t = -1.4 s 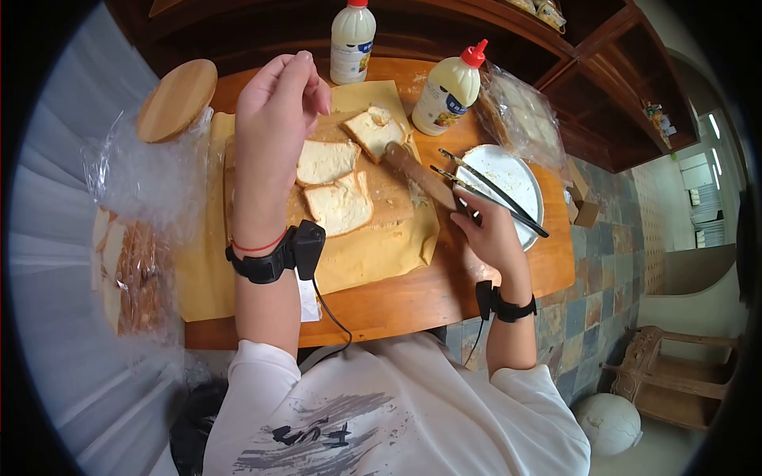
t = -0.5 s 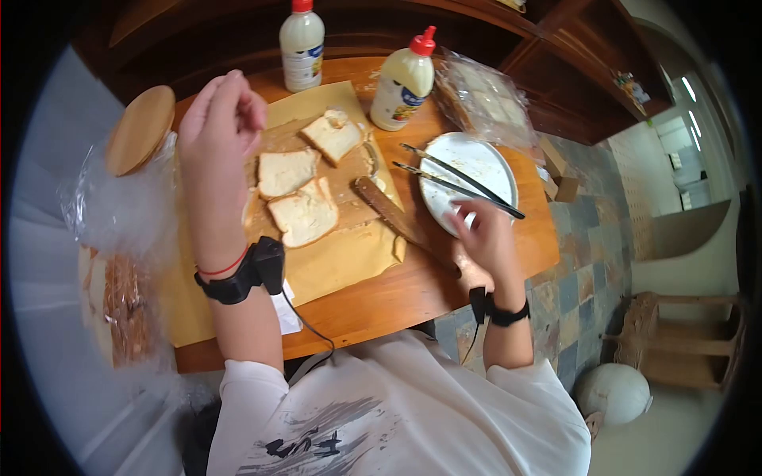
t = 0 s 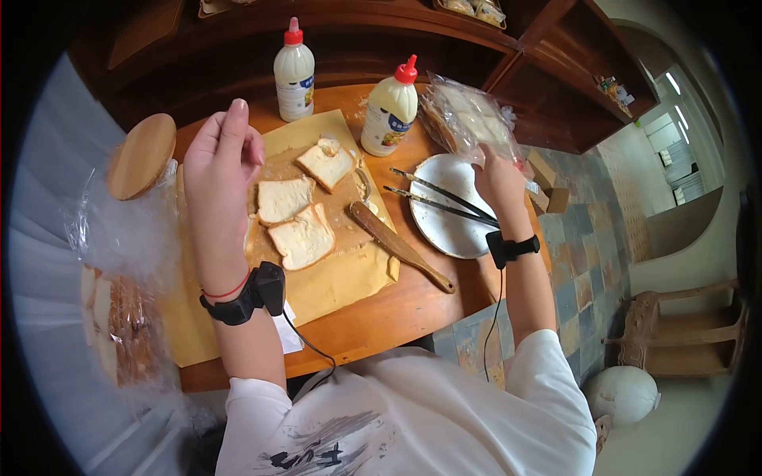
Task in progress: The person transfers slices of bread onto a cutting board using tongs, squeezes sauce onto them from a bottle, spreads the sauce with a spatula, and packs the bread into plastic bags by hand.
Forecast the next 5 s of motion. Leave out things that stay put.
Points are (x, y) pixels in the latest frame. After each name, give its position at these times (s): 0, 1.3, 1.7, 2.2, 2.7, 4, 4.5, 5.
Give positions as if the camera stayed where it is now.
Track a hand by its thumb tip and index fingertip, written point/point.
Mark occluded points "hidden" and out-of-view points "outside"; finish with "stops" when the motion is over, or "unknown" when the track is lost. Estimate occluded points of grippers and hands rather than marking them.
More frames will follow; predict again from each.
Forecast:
black tongs: (448, 199) (448, 199) (448, 199) (448, 199) (448, 199) (448, 199) (442, 195) (407, 248)
clear plastic bag: (473, 119) outside (196, 430) (147, 380) (198, 336) (217, 312) stops
left hand: (235, 102)/(246, 135) (371, 289)/(357, 287) (280, 353)/(277, 341) (145, 427)/(140, 424) (179, 350)/(177, 350) (211, 329)/(207, 328) stops
right hand: (478, 166)/(481, 155) (511, 318)/(503, 280) (317, 390)/(293, 381) (220, 433)/(189, 431) (269, 348)/(267, 342) (436, 251)/(443, 239) (474, 219)/(477, 204) (449, 267)/(451, 263)

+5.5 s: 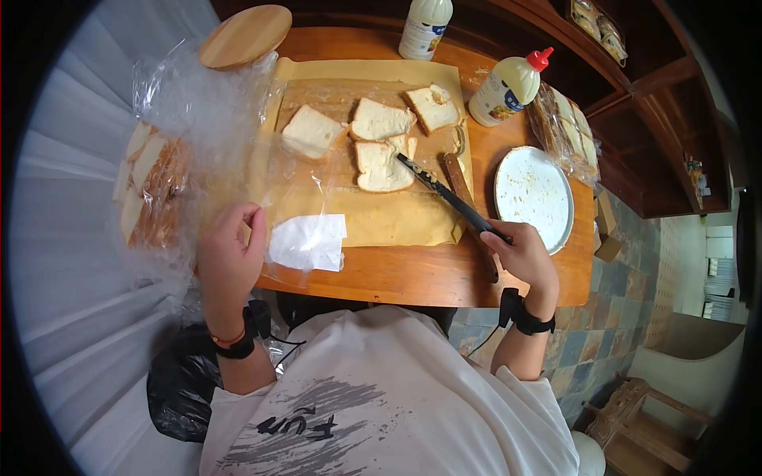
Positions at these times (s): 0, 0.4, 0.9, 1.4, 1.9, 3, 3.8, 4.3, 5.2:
black tongs: (455, 201) (455, 199) (433, 182) (433, 187) (433, 216) (376, 227) (353, 228) (330, 227) (325, 230)
clear plastic bag: (272, 202) (271, 197) (271, 197) (270, 202) (276, 194) (259, 208) (267, 217) (281, 227) (289, 232)
bread slice: (385, 164) (385, 164) (384, 163) (386, 166) (382, 191) (326, 193) (299, 194) (282, 201) (276, 204)
left hand: (259, 217)/(256, 215) (258, 217)/(254, 216) (265, 218)/(261, 216) (265, 218)/(261, 217) (286, 214)/(282, 214) (329, 227)/(320, 229) (335, 239)/(328, 238) (351, 254)/(344, 253) (190, 198)/(209, 200)
right hand: (484, 234)/(487, 233) (489, 230)/(490, 222) (462, 208)/(470, 211) (462, 210)/(469, 217) (468, 242)/(463, 251) (409, 246)/(407, 258) (390, 242)/(393, 257) (370, 240)/(373, 254) (368, 242)/(370, 258)

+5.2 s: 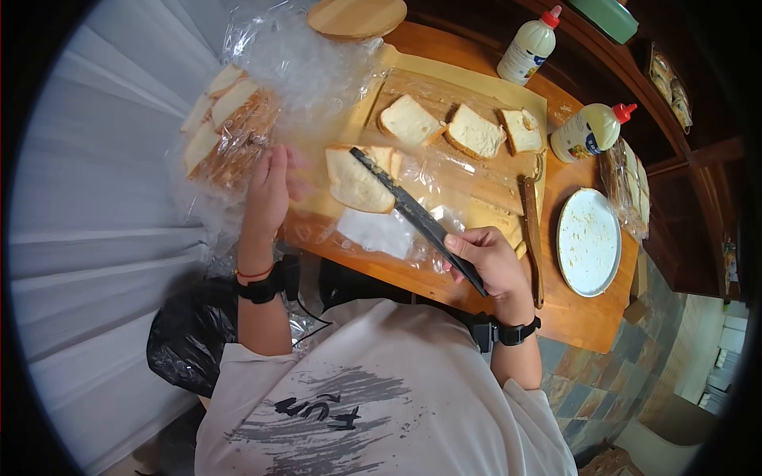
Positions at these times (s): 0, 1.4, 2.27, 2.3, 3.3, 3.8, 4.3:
black tongs: (417, 214) (407, 222) (408, 216) (409, 217) (412, 213) (455, 221) (505, 205)
clear plastic bag: (369, 208) (384, 217) (384, 221) (385, 221) (387, 209) (372, 212) (357, 207)
bread slice: (362, 178) (355, 191) (354, 185) (354, 185) (367, 177) (340, 168) (322, 164)
left hand: (278, 147)/(295, 155) (287, 150)/(302, 147) (328, 178)/(321, 149) (326, 176)/(321, 149) (348, 186)/(351, 162) (323, 173)/(326, 161) (304, 162)/(282, 140)
right hand: (447, 237)/(443, 254) (440, 248)/(440, 264) (438, 240)/(439, 261) (440, 239)/(441, 259) (442, 239)/(437, 253) (483, 244)/(482, 255) (526, 234)/(522, 244)

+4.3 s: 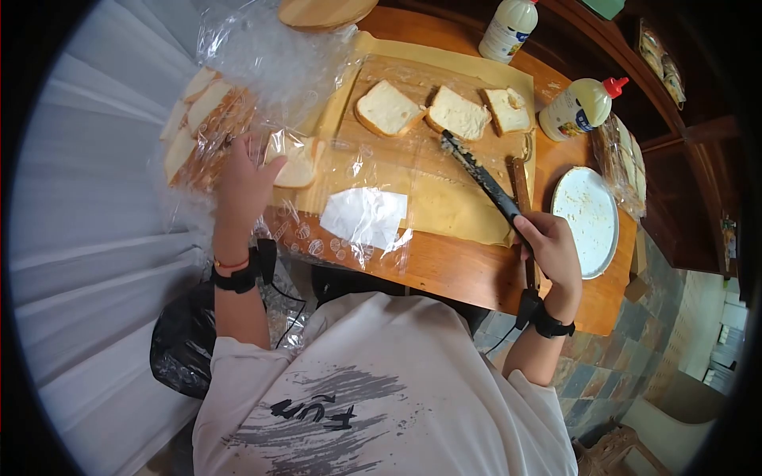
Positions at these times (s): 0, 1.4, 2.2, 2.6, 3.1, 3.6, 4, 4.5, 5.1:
black tongs: (493, 188) (483, 164) (424, 243) (395, 254) (391, 253) (387, 243) (396, 258) (323, 221) (393, 252)
clear plastic bag: (339, 200) (325, 192) (312, 200) (304, 205) (312, 202) (314, 203) (320, 205) stops
bread slice: (388, 108) (419, 100) (378, 204) (300, 222) (294, 205) (301, 193) (309, 216) (289, 205) (286, 217)
left hand: (281, 159)/(258, 139) (374, 207)/(365, 207) (363, 218)/(357, 218) (365, 224)/(360, 224) (368, 238)/(360, 238) (366, 245)/(357, 245) (369, 240)/(361, 240) (374, 241)/(368, 240) (372, 238)/(365, 234)
right hand: (517, 218)/(513, 229) (508, 197)/(500, 210) (460, 264)/(460, 269) (412, 260)/(413, 270) (391, 245)/(391, 257) (395, 246)/(393, 262) (406, 262)/(407, 268) (382, 252)/(380, 257) (388, 262)/(393, 247)

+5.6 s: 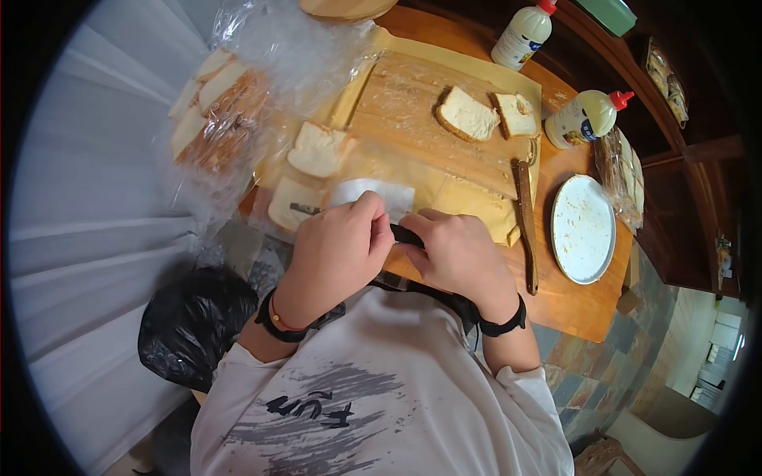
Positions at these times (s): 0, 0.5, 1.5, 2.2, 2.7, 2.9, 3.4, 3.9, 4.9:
black tongs: (400, 233) (401, 227) (479, 230) (524, 187) (511, 178) (507, 173) (516, 162) (493, 256) (422, 218)
bread slice: (467, 114) (467, 114) (467, 114) (467, 114) (469, 114) (467, 112) (485, 101) (453, 210) (379, 164)
left hand: (381, 221)/(373, 222) (382, 219)/(373, 220) (382, 216)/(372, 215) (387, 218)/(379, 216) (391, 215)/(382, 214) stops
right hand: (407, 245)/(412, 232) (415, 237)/(427, 237) (510, 267)/(517, 248) (544, 222)/(546, 214) (520, 202)/(519, 211) (513, 195)/(511, 203) (521, 197)/(516, 198) (509, 288)/(506, 288) (432, 244)/(427, 246)

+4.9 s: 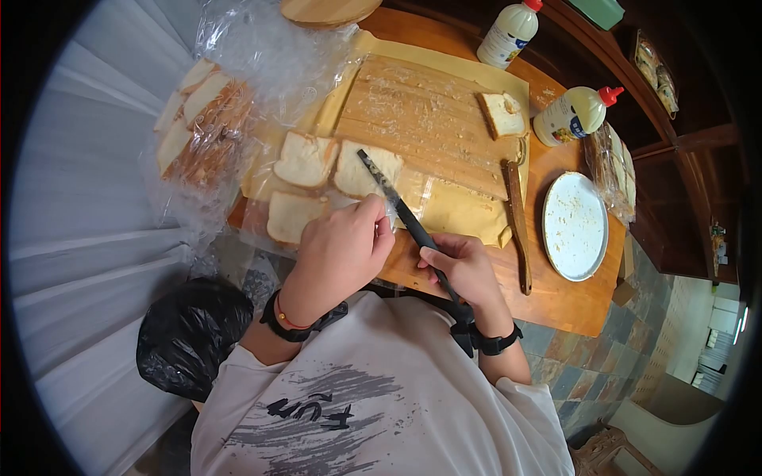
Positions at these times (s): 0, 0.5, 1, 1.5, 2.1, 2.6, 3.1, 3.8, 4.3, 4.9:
black tongs: (412, 224) (416, 211) (451, 209) (543, 194) (551, 185) (537, 164) (531, 163) (458, 256) (423, 251) (461, 256)
bread slice with a dent: (502, 114) (502, 114) (502, 114) (502, 114) (502, 114) (506, 112) (500, 112) (405, 242) (384, 254) (393, 248)
right hand: (423, 250)/(418, 251) (442, 242)/(451, 232) (478, 233)/(486, 233) (561, 235)/(563, 230) (568, 216)/(571, 225) (546, 189)/(546, 199) (549, 204)/(550, 197) (495, 275)/(495, 257) (461, 267)/(461, 252) (491, 275)/(496, 258)

